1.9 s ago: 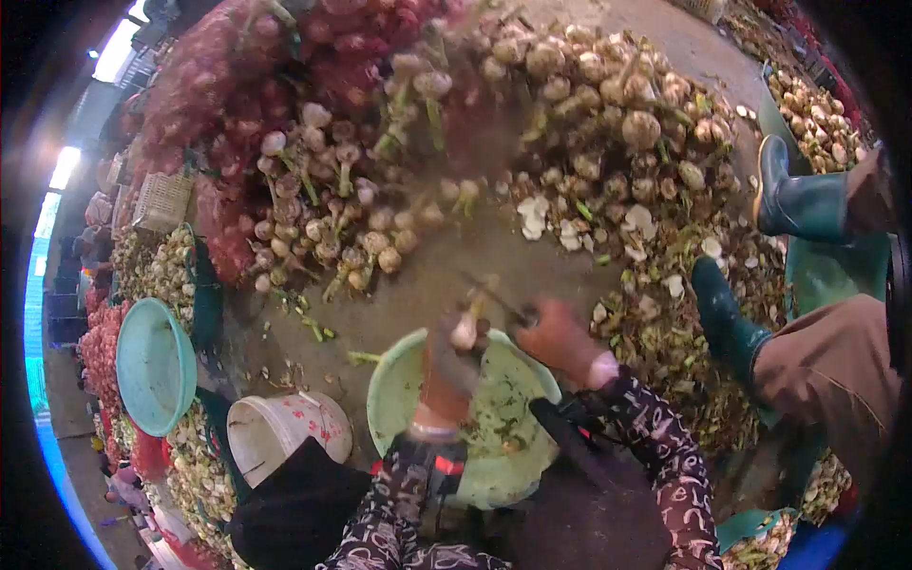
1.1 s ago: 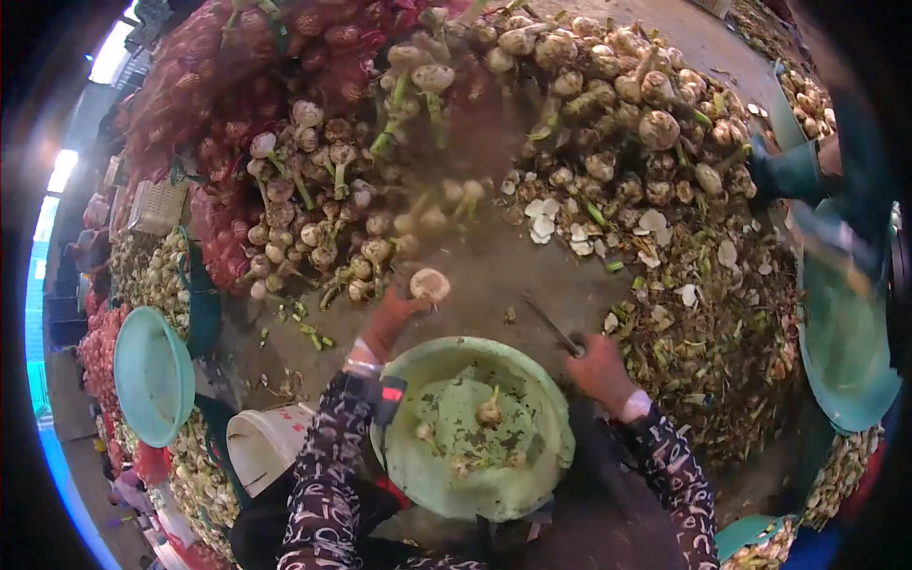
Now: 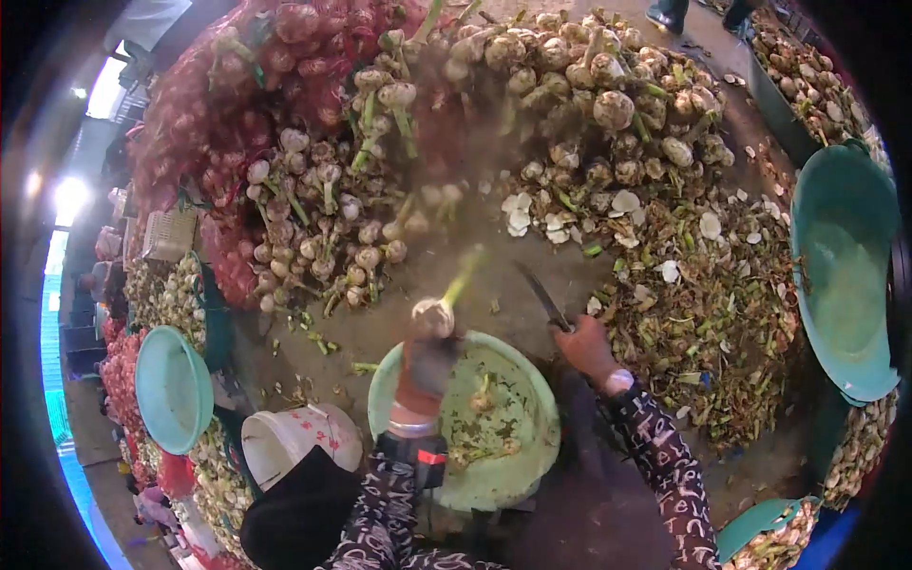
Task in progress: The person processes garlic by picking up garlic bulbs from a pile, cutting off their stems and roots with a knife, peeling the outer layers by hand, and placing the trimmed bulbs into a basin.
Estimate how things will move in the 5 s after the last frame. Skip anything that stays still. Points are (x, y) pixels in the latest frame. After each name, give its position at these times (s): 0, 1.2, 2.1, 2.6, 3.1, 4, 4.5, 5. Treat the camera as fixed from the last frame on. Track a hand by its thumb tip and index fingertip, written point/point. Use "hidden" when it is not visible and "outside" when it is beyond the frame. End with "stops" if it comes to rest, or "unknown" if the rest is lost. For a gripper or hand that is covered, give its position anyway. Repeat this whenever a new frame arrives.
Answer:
knife: (543, 298) (536, 317) (551, 308) (543, 315) (538, 322) (553, 327) (540, 290) (536, 322)
garlic bulb: (395, 252) (443, 289) (447, 306) (482, 345) hidden hidden hidden hidden
garlic bulb: (369, 256) (369, 256) (369, 256) (369, 256) (378, 253) (483, 376) (447, 329) (463, 404)
left hand: (423, 318)/(432, 312) (455, 296)/(451, 274) (457, 301)/(455, 295) (434, 333)/(456, 320) (385, 260)/(352, 251) (501, 398)/(494, 346) (414, 321)/(435, 308) (445, 369)/(449, 338)
right hand: (555, 329)/(566, 326) (530, 323)/(541, 315) (562, 331)/(570, 321) (553, 344)/(564, 338) (550, 350)/(560, 344) (570, 313)/(580, 304) (542, 314)/(554, 303) (553, 348)/(567, 345)

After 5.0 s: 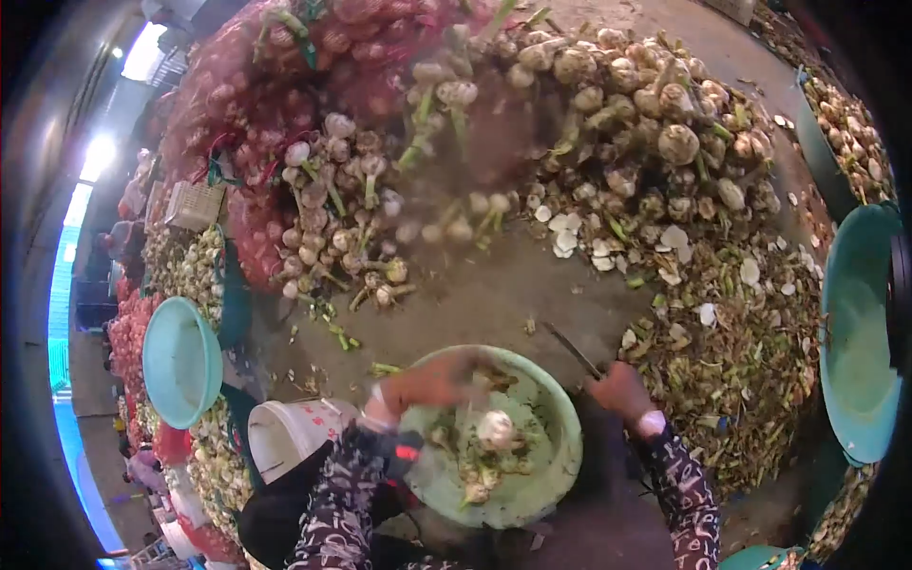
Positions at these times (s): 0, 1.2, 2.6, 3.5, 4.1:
knife: (573, 351) (563, 357) (566, 350) (562, 356) (597, 336)
garlic bulb: (396, 269) (517, 373) hidden hidden hidden
garlic bulb: (385, 295) (385, 295) (397, 283) (527, 378) (512, 350)
left hand: (482, 393)/(489, 360) (534, 392)/(523, 351) (408, 296)/(405, 287) (536, 397)/(528, 355) (494, 333)/(502, 326)
right hand: (587, 379)/(600, 377) (573, 368)/(583, 357) (578, 379)/(589, 373) (574, 362)/(584, 353) (591, 350)/(595, 341)

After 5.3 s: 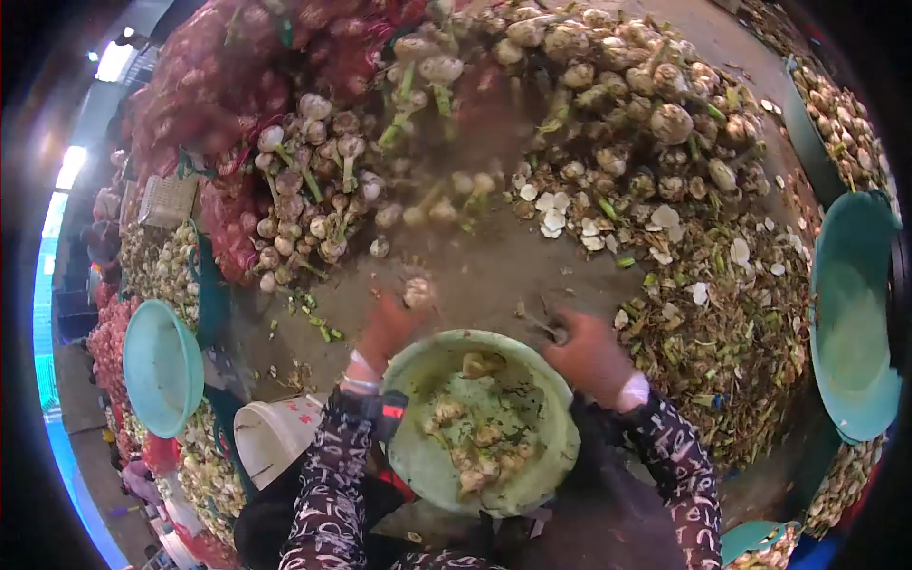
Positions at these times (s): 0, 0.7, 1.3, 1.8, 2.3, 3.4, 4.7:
knife: (542, 325) (608, 302) (564, 333) (557, 336) (499, 338) (545, 320) (498, 355)
garlic bulb: (418, 292) (514, 341) (522, 374) hidden hidden hidden hidden
garlic bulb: (379, 247) (379, 247) (379, 247) (398, 252) (485, 318) (528, 345) hidden
garlic bulb: (388, 217) (388, 217) (388, 217) (388, 217) (388, 217) (388, 217) (475, 320)
left hand: (434, 308)/(419, 272) (539, 360)/(526, 330) (482, 364)/(497, 345) (396, 257)/(392, 254) (492, 345)/(493, 319) (511, 330)/(521, 328) (476, 334)/(492, 323)
right hand: (544, 344)/(552, 323) (615, 326)/(624, 323) (578, 364)/(585, 357) (572, 366)/(586, 364) (541, 363)/(548, 342) (563, 343)/(571, 328) (546, 377)/(554, 351)

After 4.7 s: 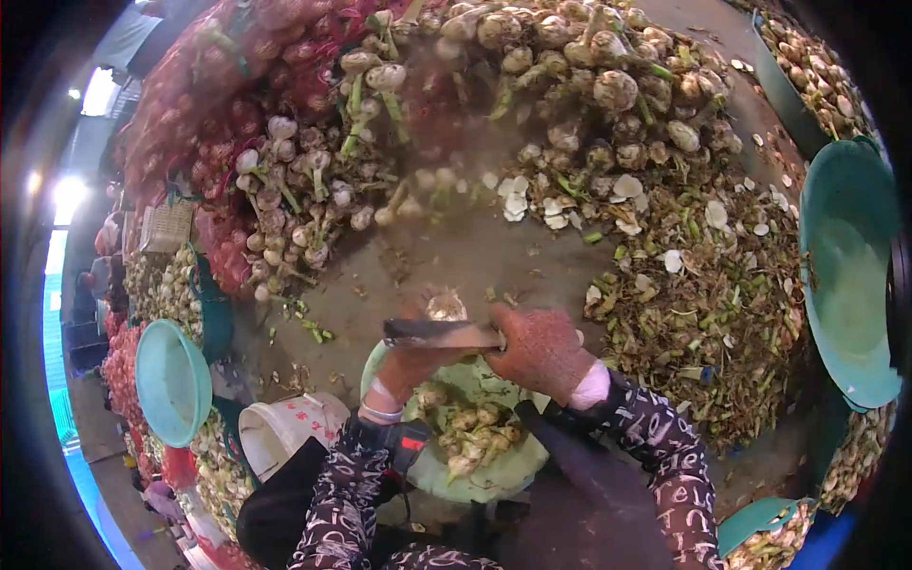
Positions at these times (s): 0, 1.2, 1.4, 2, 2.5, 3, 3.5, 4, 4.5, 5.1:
knife: (445, 335) (560, 314) (544, 314) (487, 307) (563, 302) (573, 268) (557, 317) (545, 292) (557, 284) (481, 340)
garlic bulb: (445, 308) (489, 405) hidden hidden hidden hidden hidden hidden hidden hidden
garlic bulb: (409, 208) (409, 208) (401, 203) (465, 284) (502, 374) (456, 314) hidden hidden hidden hidden
garlic bulb: (383, 217) (383, 217) (383, 217) (383, 217) (383, 217) (383, 217) (383, 217) (427, 269) (475, 336) (477, 318)
left hand: (429, 318)/(449, 307) (443, 311)/(436, 277) (407, 223)/(407, 193) (469, 315)/(476, 291) (522, 405)/(523, 355) (433, 301)/(444, 296) (434, 271)/(416, 236) (426, 250)/(426, 248) (477, 328)/(484, 301) (486, 349)/(484, 322)
right hand: (494, 354)/(501, 328) (567, 339)/(579, 332) (555, 339)/(570, 332) (524, 325)/(533, 306) (566, 316)/(580, 304) (562, 298)/(572, 289) (566, 344)/(579, 338) (552, 321)/(563, 315) (562, 318)/(564, 306) (523, 359)/(539, 342)

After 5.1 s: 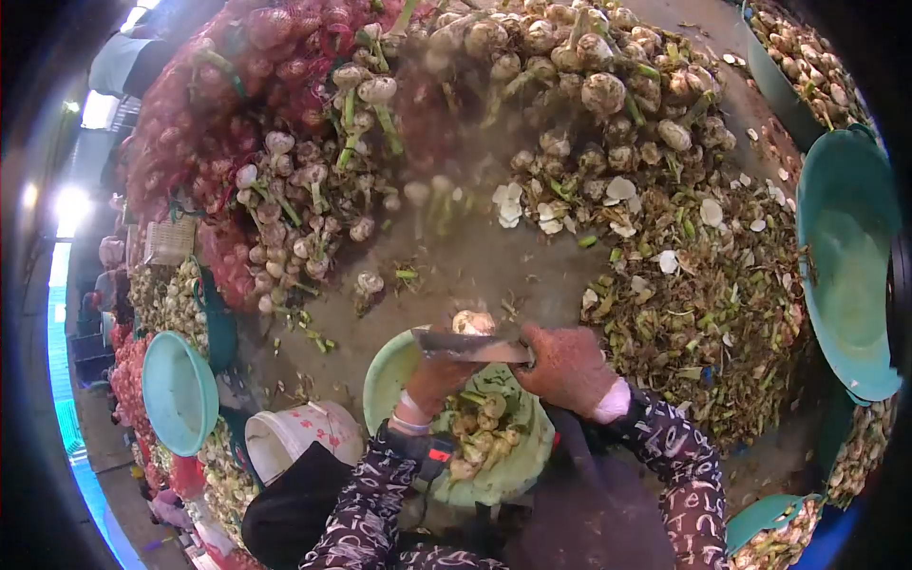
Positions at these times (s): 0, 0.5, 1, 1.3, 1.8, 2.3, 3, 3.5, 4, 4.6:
knife: (475, 346) (570, 318) (537, 310) (455, 310) (555, 315) (557, 287) (559, 316) (551, 281) (595, 307) (530, 311)
garlic bulb: (473, 325) (476, 405) hidden hidden hidden hidden hidden hidden hidden hidden
garlic bulb: (369, 285) (369, 285) (400, 270) (448, 289) (471, 360) (454, 323) hidden hidden hidden hidden
garlic bulb: (442, 185) (442, 185) (442, 185) (442, 185) (442, 185) (442, 185) (419, 195) (490, 249) (509, 333) (464, 311)
left hand: (482, 355)/(480, 328) (455, 388)/(464, 359) (404, 283)/(389, 271) (460, 321)/(451, 288) (489, 374)/(477, 320) (436, 332)/(450, 310) (445, 197)/(418, 185) (488, 265)/(491, 242) (523, 346)/(514, 305) (459, 307)/(467, 312)
right hand: (515, 364)/(531, 347) (576, 321)/(590, 312) (545, 338)/(555, 326) (495, 334)/(507, 312) (565, 307)/(579, 302) (560, 312)/(563, 297) (571, 347)/(583, 339) (560, 300)/(571, 280) (587, 305)/(601, 299) (537, 323)/(548, 312)

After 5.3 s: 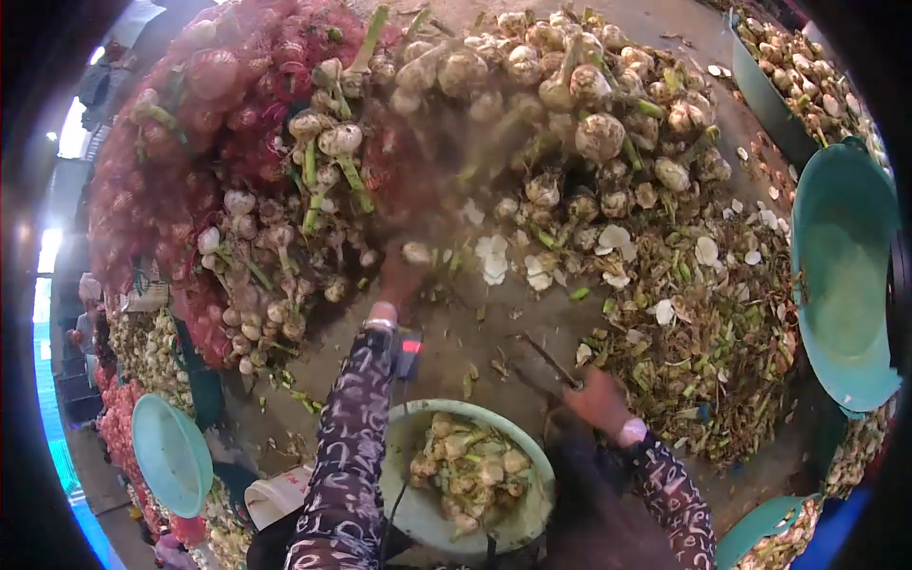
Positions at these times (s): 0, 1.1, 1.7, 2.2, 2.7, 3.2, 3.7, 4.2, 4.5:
knife: (550, 361) (549, 371) (541, 379) (536, 384) (459, 410) (569, 377) (546, 367) (546, 363) (515, 401)
garlic bulb: (415, 254) (438, 406) (462, 478) hidden hidden hidden hidden hidden hidden
garlic bulb: (336, 289) (336, 289) (336, 289) (346, 291) (445, 388) (494, 490) (429, 415) (442, 425) (474, 408)
left hand: (424, 262)/(400, 240) (453, 411)/(444, 388) (451, 468)/(460, 419) (351, 305)/(339, 289) (449, 424)/(448, 374) (496, 510)/(498, 454) (406, 416)/(426, 394) (411, 430)/(438, 402) (481, 432)/(471, 397)
right hand: (564, 391)/(575, 385) (559, 400)/(567, 384) (554, 413)/(569, 401) (549, 412)/(564, 404) (503, 434)/(509, 404) (567, 372)/(587, 363) (550, 398)/(556, 383) (551, 398)/(561, 387) (526, 431)/(532, 409)

